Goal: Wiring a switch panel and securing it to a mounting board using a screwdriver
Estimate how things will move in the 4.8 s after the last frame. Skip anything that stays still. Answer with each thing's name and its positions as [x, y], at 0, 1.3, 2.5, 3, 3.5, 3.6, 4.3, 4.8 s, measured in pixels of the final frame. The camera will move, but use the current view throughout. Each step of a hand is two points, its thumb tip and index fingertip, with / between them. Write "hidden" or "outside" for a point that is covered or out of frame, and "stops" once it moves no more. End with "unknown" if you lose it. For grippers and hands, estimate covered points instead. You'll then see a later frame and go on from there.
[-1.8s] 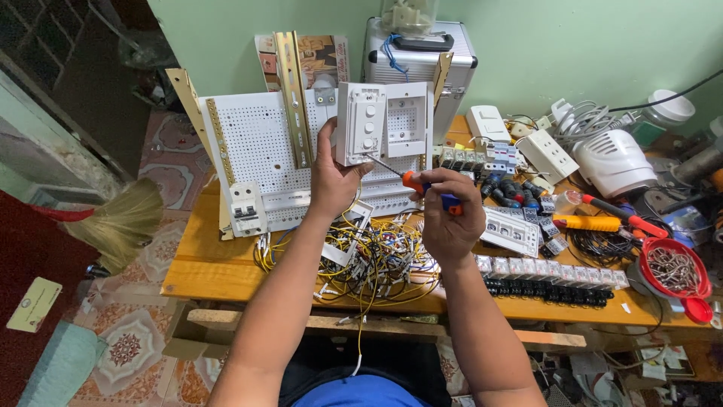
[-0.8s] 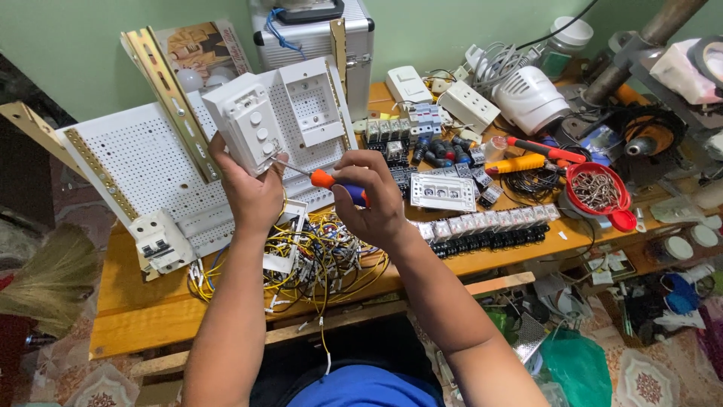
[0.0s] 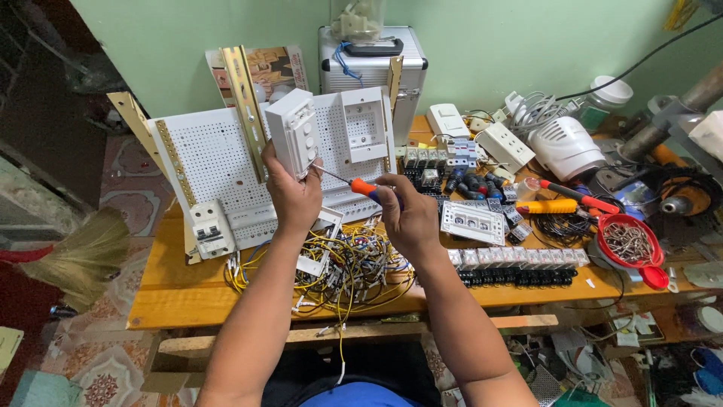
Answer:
white three-switch panel box: [294, 133] [305, 137] [309, 137] [318, 138] stops
left hand: [317, 159]/[280, 138] [325, 160]/[292, 139] [332, 166]/[275, 127] [331, 169]/[296, 134] [320, 170]/[318, 165] [318, 170]/[319, 165] [320, 172]/[322, 166] [322, 171]/[325, 167]

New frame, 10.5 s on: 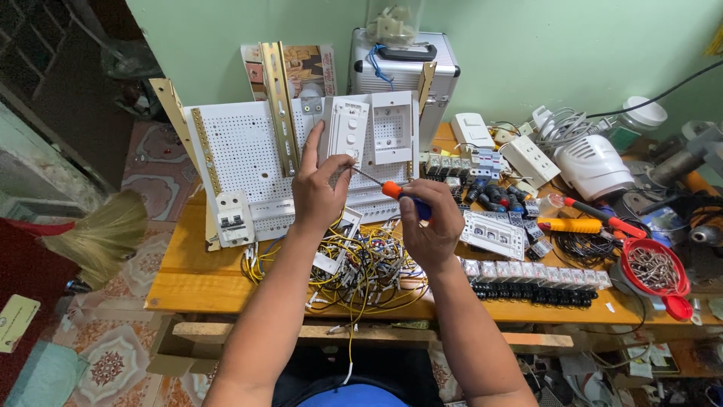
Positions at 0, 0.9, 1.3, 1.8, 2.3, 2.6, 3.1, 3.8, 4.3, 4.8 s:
right hand: [408, 198]/[409, 191] [408, 199]/[417, 185] [408, 197]/[414, 186] [411, 197]/[414, 180] [414, 197]/[418, 182] [427, 196]/[429, 186] [411, 192]/[410, 188] [404, 191]/[402, 188] stops

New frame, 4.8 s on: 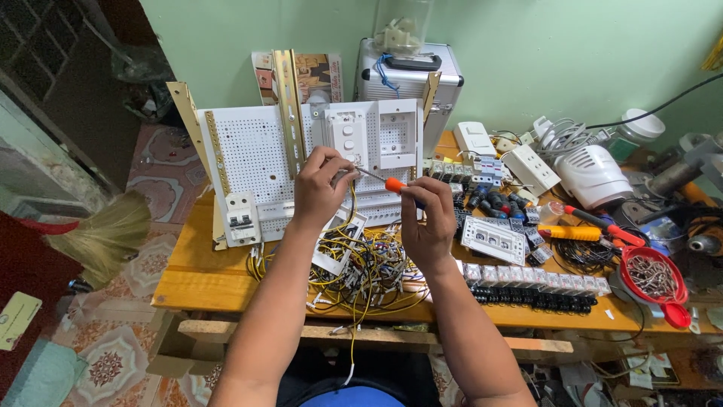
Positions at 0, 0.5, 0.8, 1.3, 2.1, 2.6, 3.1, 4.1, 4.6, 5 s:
orange and blue screwdriver: [394, 184] [395, 184] [395, 183] [395, 183] [396, 183] [396, 184] [413, 207] hidden hidden [439, 165]
left hand: [355, 168]/[352, 168] [357, 166]/[354, 169] [359, 170]/[355, 166] [359, 168]/[349, 170] [356, 167]/[356, 169] [355, 164]/[354, 163] [350, 164]/[358, 157] [334, 155]/[338, 156] [324, 152]/[331, 149] [356, 163]/[330, 126]
right hand: [408, 194]/[405, 190] [408, 193]/[405, 190] [409, 193]/[406, 189] [409, 192]/[405, 189] [412, 192]/[408, 186] [411, 194]/[408, 187] [437, 194]/[448, 181] [429, 209]/[431, 211] [441, 221]/[449, 224] [424, 174]/[425, 151]

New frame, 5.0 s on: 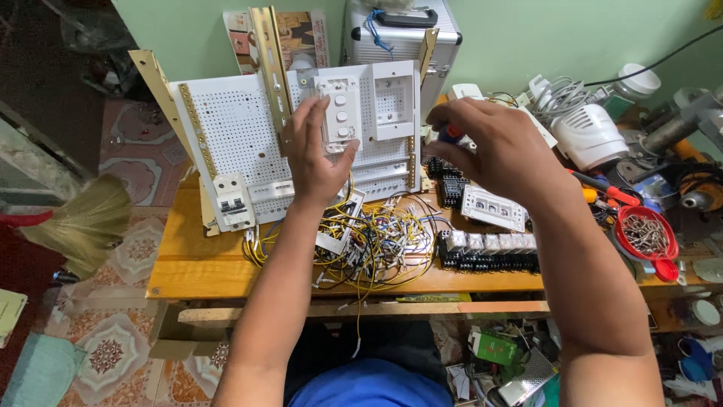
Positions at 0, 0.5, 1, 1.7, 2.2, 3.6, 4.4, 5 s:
white three-switch panel box: [338, 112] [339, 115] [339, 115] [339, 116] [339, 115] [344, 112] [348, 123] [347, 124]
orange and blue screwdriver: [447, 135] [369, 88] [369, 88] [367, 90] [362, 91] [362, 85] [360, 95] [358, 102]
left hand: [353, 136]/[323, 96] [360, 144]/[337, 98] [359, 144]/[337, 100] [359, 144]/[338, 100] [359, 144]/[338, 100] [357, 147]/[337, 80] [354, 160]/[326, 84] [358, 159]/[326, 87]
right hand: [431, 146]/[432, 121] [374, 99]/[377, 90] [378, 96]/[379, 89] [376, 98]/[376, 92] [368, 102]/[367, 96] [365, 71]/[375, 68] [361, 116]/[354, 99] [370, 106]/[355, 95]

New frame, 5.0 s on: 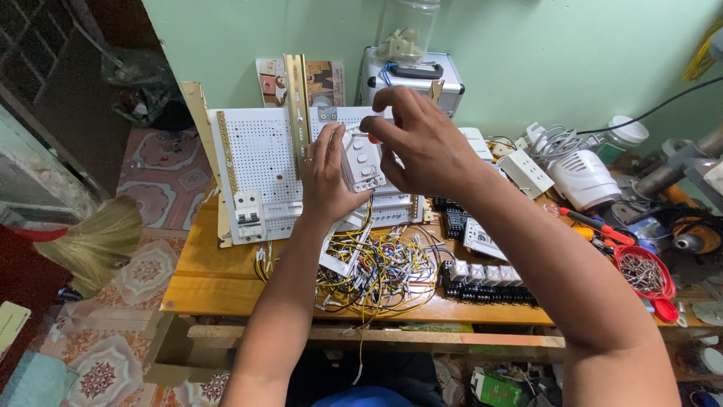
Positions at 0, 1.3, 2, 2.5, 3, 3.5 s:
white three-switch panel box: [360, 157] [374, 176] [392, 197] [402, 201] stops
left hand: [368, 189]/[344, 125] [386, 209]/[366, 138] [407, 220]/[382, 154] [414, 228]/[398, 166] stops
right hand: [383, 141]/[371, 132] [388, 148]/[378, 144] [413, 153]/[412, 148] [442, 156]/[437, 152] [443, 153]/[438, 150] [437, 162]/[429, 157]

